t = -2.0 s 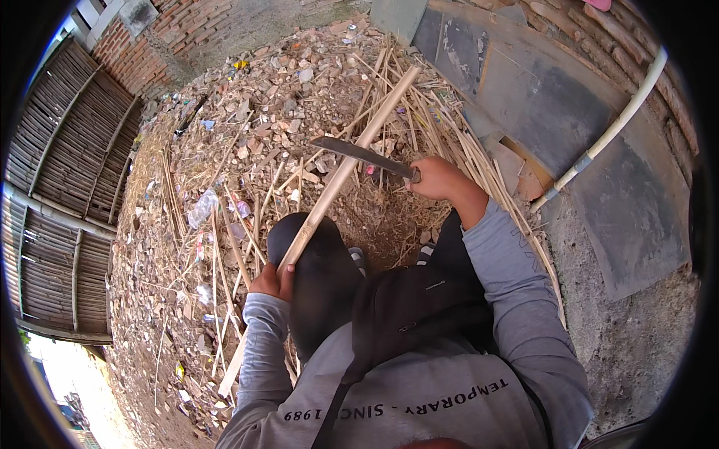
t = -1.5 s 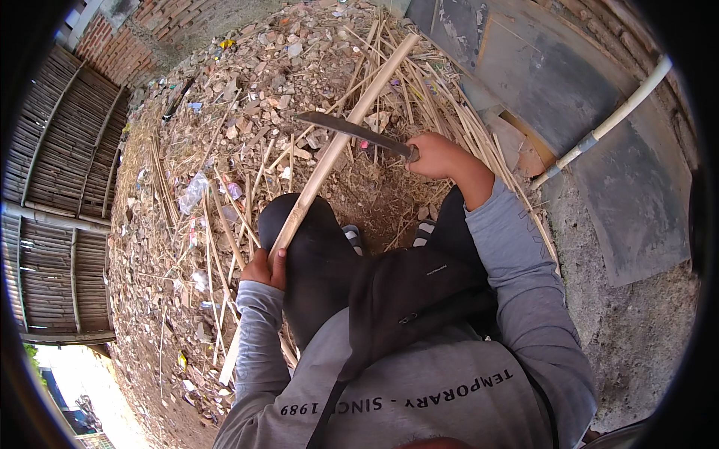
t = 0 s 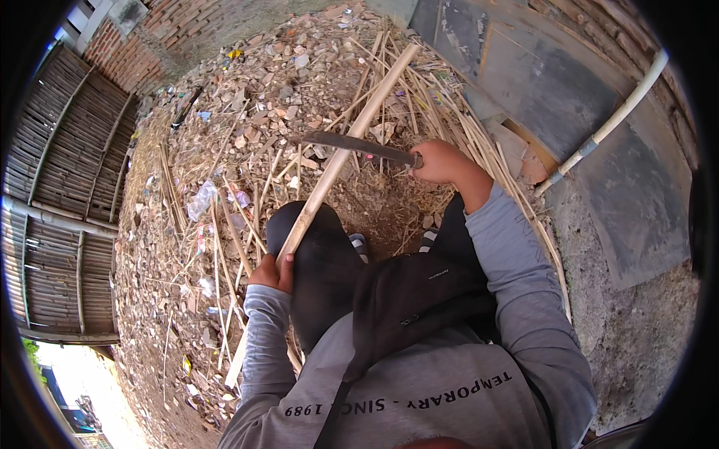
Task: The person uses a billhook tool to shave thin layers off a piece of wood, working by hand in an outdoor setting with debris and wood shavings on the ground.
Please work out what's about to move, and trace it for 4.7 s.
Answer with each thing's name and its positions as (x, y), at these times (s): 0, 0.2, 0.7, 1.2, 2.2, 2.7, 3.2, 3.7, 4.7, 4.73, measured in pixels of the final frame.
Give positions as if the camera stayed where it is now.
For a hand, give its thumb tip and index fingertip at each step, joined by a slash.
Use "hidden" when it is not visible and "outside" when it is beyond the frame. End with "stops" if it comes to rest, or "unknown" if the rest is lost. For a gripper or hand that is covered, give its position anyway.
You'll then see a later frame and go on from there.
dark metal billhook: (365, 146) (368, 139) (359, 158) (359, 158) (355, 157) (354, 156) (355, 158) (360, 161) (367, 150) (366, 150)

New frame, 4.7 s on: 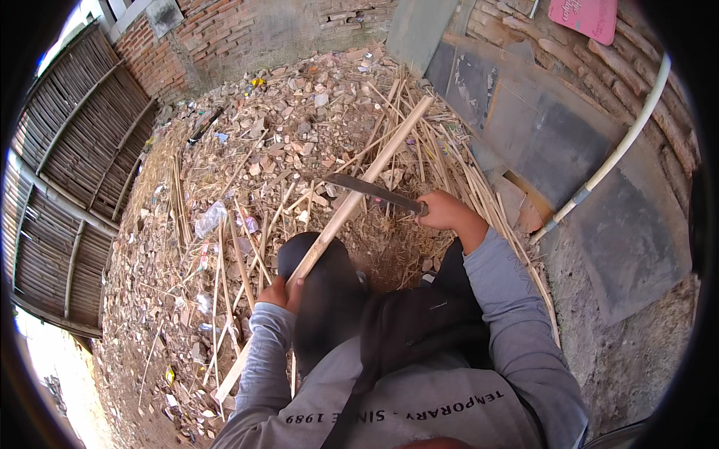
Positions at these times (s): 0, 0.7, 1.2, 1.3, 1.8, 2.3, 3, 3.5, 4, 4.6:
dark metal billhook: (377, 192) (373, 199) (377, 193) (375, 193) (377, 194) (376, 193) (374, 192) (374, 193) (373, 192) (364, 211)

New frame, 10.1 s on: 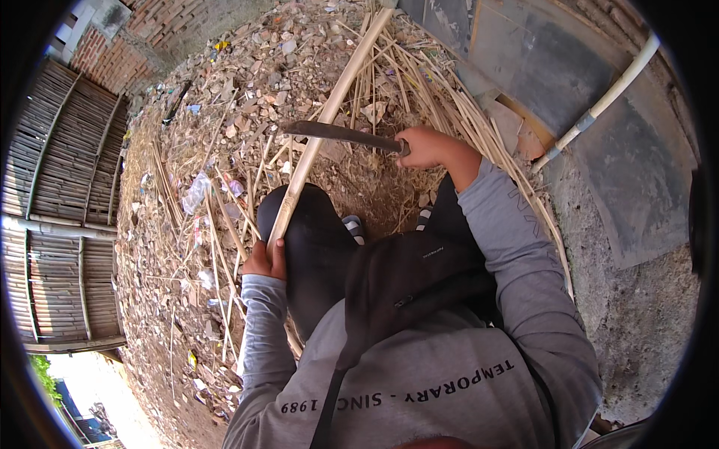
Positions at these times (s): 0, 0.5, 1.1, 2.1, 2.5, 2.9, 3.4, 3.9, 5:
dark metal billhook: (347, 135) (346, 135) (347, 134) (352, 140) (346, 124) (315, 149) (311, 163) (306, 205) (327, 138)
long pale wood strip: (300, 176) (298, 178) (297, 180) (300, 186) (299, 186) (309, 200) (283, 226) (295, 251) (325, 219)
left hand: (280, 239)/(267, 255) (280, 240)/(268, 255) (279, 240)/(268, 256) (285, 241)/(271, 253) (282, 243)/(267, 255) (282, 250)/(264, 256) (256, 276)/(241, 257) outside/(321, 368) (294, 276)/(274, 275)
right hand: (400, 166)/(400, 151) (400, 166)/(401, 152) (400, 165)/(401, 152) (404, 161)/(403, 150) (395, 155)/(397, 143) (368, 173)/(368, 158) (361, 177)/(357, 162) (357, 200)/(352, 183) (389, 159)/(389, 144)

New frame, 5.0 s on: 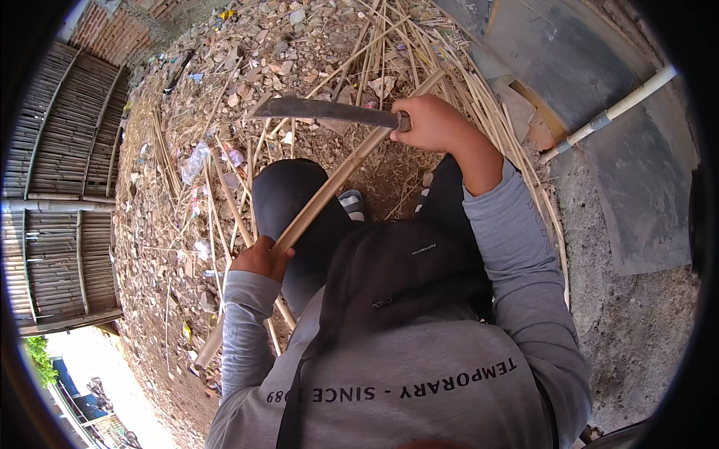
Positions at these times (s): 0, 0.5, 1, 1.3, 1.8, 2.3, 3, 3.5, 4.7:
dark metal billhook: (333, 110) (337, 145) (333, 128) (344, 128) (349, 133) (342, 118) (364, 141) (370, 136) (374, 125)
long pale wood strip: (326, 194) (347, 172) (336, 181) (347, 174) (360, 171) (342, 158) (340, 158) (351, 164) (355, 152)
left hand: (291, 252)/(270, 250) (287, 265)/(269, 267) (288, 265)/(267, 280) (296, 263)/(272, 269) (301, 255)/(279, 258) (300, 246)/(278, 253) (292, 230)/(276, 242) (303, 225)/(278, 228) (305, 229)/(283, 231)
right hand: (397, 137)/(398, 121) (399, 155)/(398, 139) (397, 142)/(396, 125) (404, 144)/(404, 131) (401, 149)/(406, 134) (394, 137)/(405, 122) (420, 149)/(420, 136) (423, 146)/(422, 132) (420, 140)/(428, 128)

